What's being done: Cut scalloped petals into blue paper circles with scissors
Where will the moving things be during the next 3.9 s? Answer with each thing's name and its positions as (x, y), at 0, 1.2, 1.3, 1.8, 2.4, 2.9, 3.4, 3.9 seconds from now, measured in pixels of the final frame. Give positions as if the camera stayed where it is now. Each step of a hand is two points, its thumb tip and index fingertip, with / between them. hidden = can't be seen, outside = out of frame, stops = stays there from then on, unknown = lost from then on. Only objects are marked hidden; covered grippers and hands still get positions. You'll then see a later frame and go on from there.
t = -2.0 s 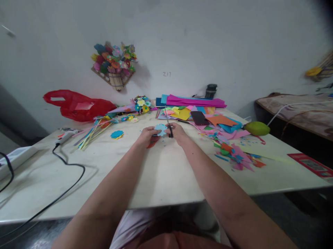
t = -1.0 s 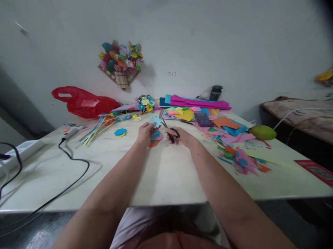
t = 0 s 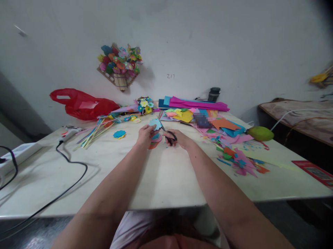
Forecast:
light blue paper flower: (155, 124) (160, 122) (160, 122) (162, 122) (164, 123) (169, 122) (168, 121) (171, 120)
black-handled scissors: (166, 133) (175, 128) (175, 129) (174, 131) stops
left hand: (158, 125)/(153, 126) (163, 122)/(159, 123) (163, 122)/(160, 123) (164, 123)/(161, 123) (165, 125)/(162, 124) (171, 123)/(166, 124) (170, 122)/(165, 123) (173, 121)/(169, 122)
right hand: (161, 132)/(164, 138) (170, 130)/(174, 130) (171, 130)/(175, 131) (174, 134)/(177, 134) (173, 137)/(175, 133) (175, 137)/(175, 133) stops

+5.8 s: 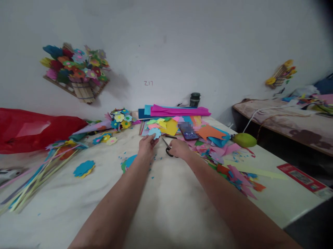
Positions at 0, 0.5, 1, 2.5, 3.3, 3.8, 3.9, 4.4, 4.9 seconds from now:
right hand: (170, 151)/(170, 147) (164, 147)/(164, 147) (165, 143)/(167, 146) (164, 145)/(167, 149) stops

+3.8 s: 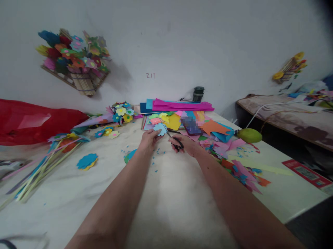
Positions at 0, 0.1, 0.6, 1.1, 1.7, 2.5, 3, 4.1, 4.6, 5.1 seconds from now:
right hand: (168, 140)/(171, 144) (168, 140)/(171, 144) (167, 140)/(171, 144) (168, 140)/(171, 144) (168, 140)/(170, 144) (165, 142)/(169, 143) (164, 142)/(170, 143) (166, 140)/(171, 143) (165, 140)/(169, 143) (162, 144)/(166, 145)

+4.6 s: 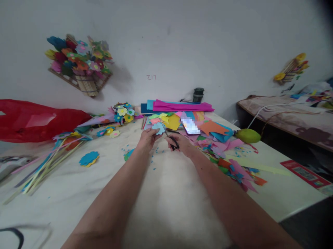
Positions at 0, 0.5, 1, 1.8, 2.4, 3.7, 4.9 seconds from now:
light blue paper flower: (159, 128) (153, 129) (146, 135) (147, 137) (146, 138) (150, 139) (153, 139)
black-handled scissors: (170, 138) (166, 139) (158, 144) (159, 145) stops
left hand: (161, 129)/(158, 128) (156, 130)/(152, 129) (148, 136)/(144, 136) (149, 139)/(145, 138) (148, 140)/(144, 140) (151, 140)/(146, 143) (155, 141)/(151, 145)
right hand: (164, 139)/(167, 142) (160, 143)/(164, 144) (154, 144)/(156, 148) (155, 147)/(158, 151) (154, 149)/(158, 154) (155, 146)/(158, 151) (155, 145)/(159, 151)

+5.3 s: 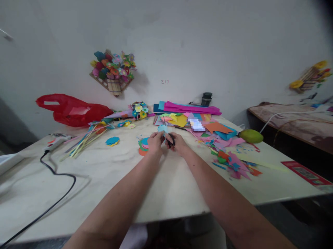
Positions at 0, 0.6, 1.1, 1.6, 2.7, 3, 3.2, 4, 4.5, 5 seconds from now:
light blue paper flower: (163, 130) (162, 129) (162, 132) (167, 140) (164, 135) (162, 133) (158, 130) stops
black-handled scissors: (168, 137) (166, 138) (177, 129) (174, 130) (174, 130) (174, 132) (173, 133) (168, 139) stops
right hand: (164, 135)/(166, 139) (160, 135)/(164, 138) (169, 131)/(173, 129) (167, 132)/(171, 130) (166, 132)/(171, 129) (165, 133)/(170, 130) (166, 134)/(169, 134) (163, 139)/(165, 144) stops

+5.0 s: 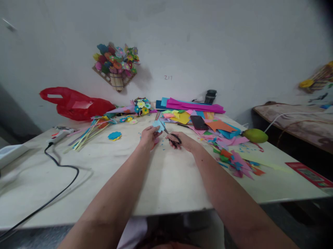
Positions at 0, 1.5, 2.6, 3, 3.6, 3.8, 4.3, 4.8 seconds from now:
light blue paper flower: (159, 126) (159, 125) (159, 126) (162, 127) (166, 129) (166, 129) (165, 129) (163, 130)

